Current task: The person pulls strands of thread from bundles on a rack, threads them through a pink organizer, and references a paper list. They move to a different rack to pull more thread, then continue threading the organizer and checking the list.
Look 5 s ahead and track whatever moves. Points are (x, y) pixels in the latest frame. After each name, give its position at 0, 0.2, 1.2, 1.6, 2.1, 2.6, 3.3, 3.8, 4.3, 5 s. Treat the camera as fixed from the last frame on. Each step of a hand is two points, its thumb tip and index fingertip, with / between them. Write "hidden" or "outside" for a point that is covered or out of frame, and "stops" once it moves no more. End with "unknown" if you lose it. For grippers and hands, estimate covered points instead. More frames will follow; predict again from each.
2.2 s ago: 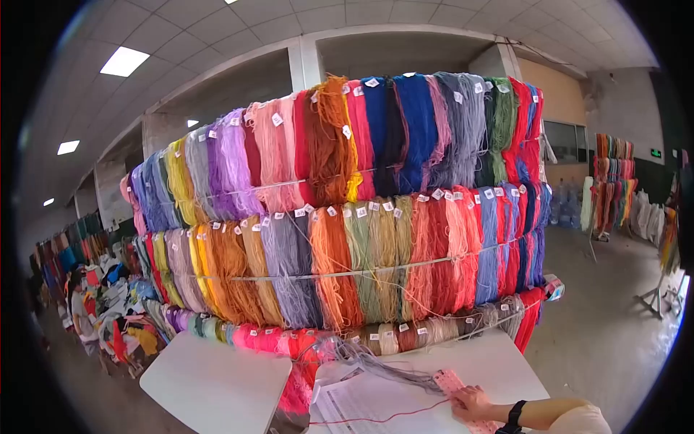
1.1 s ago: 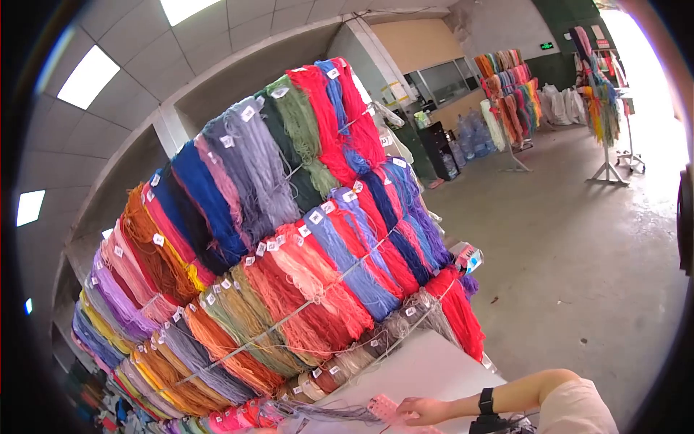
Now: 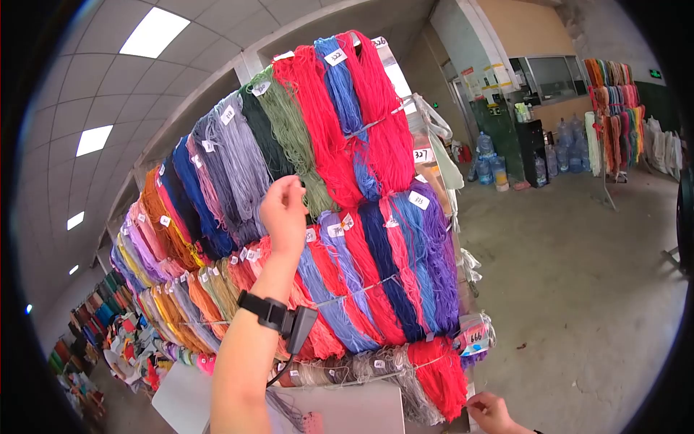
pink perforated thread organizer: (313, 423) (313, 423) (313, 423) (313, 423) (313, 423) (313, 423) (313, 423) outside outside outside
crimson thread strand: (299, 168) (341, 151) (294, 408) outside outside outside (344, 431) (342, 415) (342, 414) (337, 425)
left hand: (304, 183)/(305, 180) (369, 179)/(369, 173) outside outside unknown
right hand: (472, 410)/(470, 404) (468, 413)/(467, 408) (445, 433)/(442, 431) outside unknown

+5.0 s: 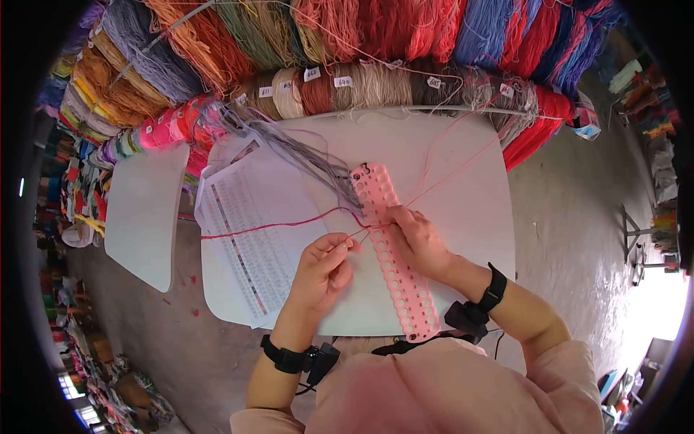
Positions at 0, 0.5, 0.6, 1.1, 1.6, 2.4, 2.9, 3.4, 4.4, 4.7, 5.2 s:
pink perforated thread organizer: (396, 255) (392, 254) (379, 263) (370, 257) (367, 254) (383, 223) (381, 224) (384, 227) (391, 223) stops
crimson thread strand: (424, 187) (298, 250) (279, 255) (268, 259) (256, 241) (281, 227) stops
left hand: (345, 246)/(355, 237) (209, 264)/(213, 278) (189, 258)/(192, 273) (170, 276)/(181, 278) (165, 272)/(159, 262) (238, 260)/(227, 234) (239, 258)/(231, 233) (239, 260)/(233, 235) (502, 10)/(503, 5) (592, 14)/(594, 4) unknown
right hand: (396, 227)/(390, 216) (377, 255)/(377, 226) (364, 262)/(361, 235) (358, 258)/(356, 226) (358, 258)/(353, 232) (376, 247)/(369, 214) (374, 248)/(368, 213) (377, 250)/(370, 215) (508, 255)/(503, 244) (510, 270)/(507, 264) (510, 272)/(507, 267)

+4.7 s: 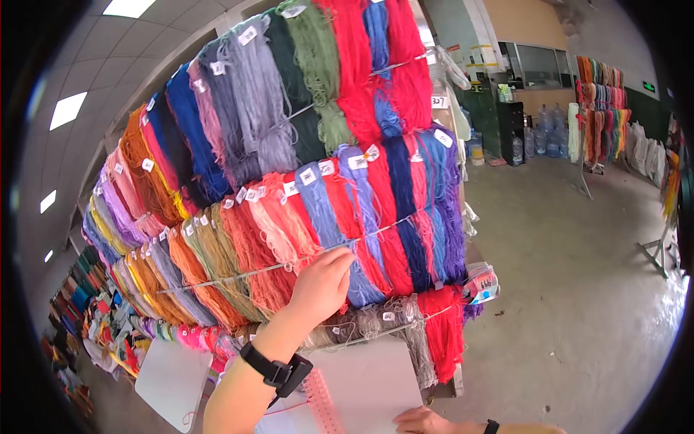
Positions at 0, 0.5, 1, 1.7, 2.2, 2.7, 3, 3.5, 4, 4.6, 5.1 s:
pink perforated thread organizer: (322, 404) (322, 404) (322, 404) (322, 404) (322, 404) (322, 404) (322, 404) (322, 404) (330, 420) stops
bright red thread strand: hidden hidden (366, 184) (366, 341) outside (175, 402) (249, 394) (361, 366) (359, 361) (362, 362) (356, 361)
left hand: (346, 271)/(351, 255) (393, 177)/(389, 177) (378, 171)/(379, 172) (364, 411)/(368, 404) outside outside outside (301, 424)/(305, 419) (311, 411)/(317, 410) stops
right hand: (407, 433)/(402, 430) outside/(406, 432) outside/(405, 431) (401, 408)/(383, 397) outside (110, 379)/(110, 388) (245, 274)/(237, 284) (317, 400)/(316, 395) (316, 403)/(318, 401) (313, 409)/(314, 406) (313, 407)/(312, 402)

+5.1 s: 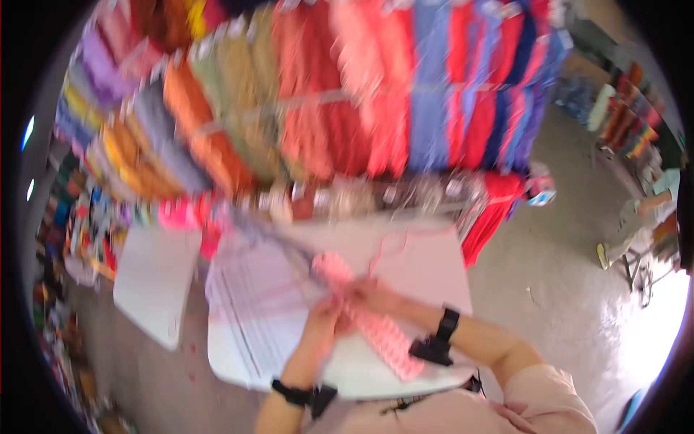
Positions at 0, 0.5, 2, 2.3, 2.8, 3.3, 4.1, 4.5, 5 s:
pink perforated thread organizer: (367, 316) (365, 319) (362, 318) (357, 311) (355, 306) (356, 308) (360, 310) (366, 317) (366, 319)
bright red thread strand: (385, 241) (394, 238) (287, 341) stops
coral red thread strand: hidden hidden hidden hidden (404, 27) (397, 19) (402, 29) (297, 69) (234, 400)
left hand: (340, 303)/(347, 301) (336, 307)/(343, 308) (316, 169)/(316, 169) (416, 29)/(415, 27) (410, 23)/(404, 23) (397, 14)/(399, 21) (404, 23)/(400, 25) (239, 120)/(239, 120) (205, 433)/outside
right hand: (346, 299)/(342, 292) (347, 301)/(349, 296) (363, 324)/(351, 305) (375, 313)/(365, 300) (380, 308)/(371, 301) (380, 309)/(373, 303) (383, 309)/(374, 304) (378, 310)/(369, 305) (252, 379)/(238, 378)

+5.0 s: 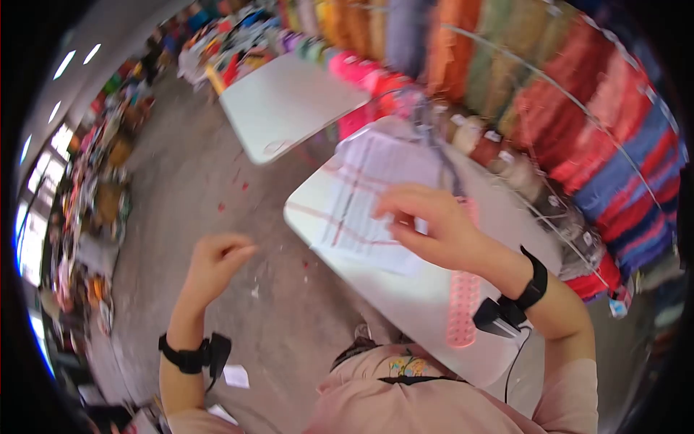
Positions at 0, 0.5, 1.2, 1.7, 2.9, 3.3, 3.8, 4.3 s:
coral red thread strand: (314, 241) (209, 210) (386, 215) (546, 221) (504, 242) (501, 245) (345, 269) (422, 257)
left hand: (244, 248)/(239, 252) (210, 241)/(216, 240) (294, 229)/(294, 232) (420, 266)/(425, 265) (445, 247)/(452, 247) (456, 252)/(454, 253) (235, 247)/(234, 249) (365, 194)/(373, 179)
right hand: (395, 231)/(383, 219) (224, 178)/(230, 188) unknown

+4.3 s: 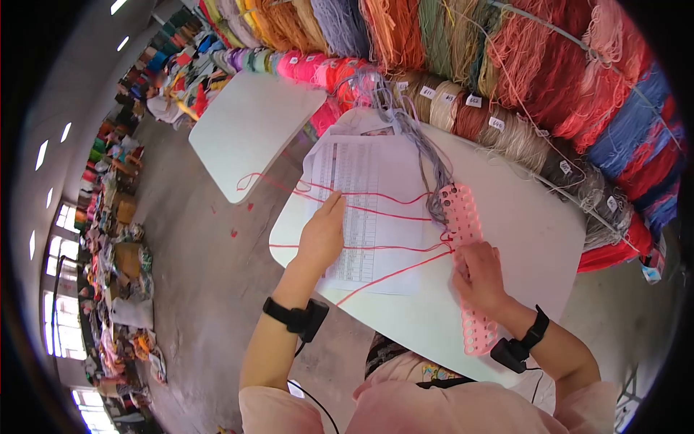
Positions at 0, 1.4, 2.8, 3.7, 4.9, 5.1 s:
pink perforated thread organizer: (471, 269) (475, 282) (479, 290) (479, 290) (471, 278) (467, 277)
pale pink thread strand: hidden hidden (442, 247) (522, 412) (528, 282) (517, 274)
left hand: (337, 220)/(342, 199) (384, 149)/(379, 147) (391, 254)/(390, 254) (456, 370)/(477, 362) (460, 264)/(465, 268) (459, 268)/(464, 269)
right hand: (461, 273)/(460, 256) (471, 273)/(481, 254) (500, 277)/(520, 262) unknown

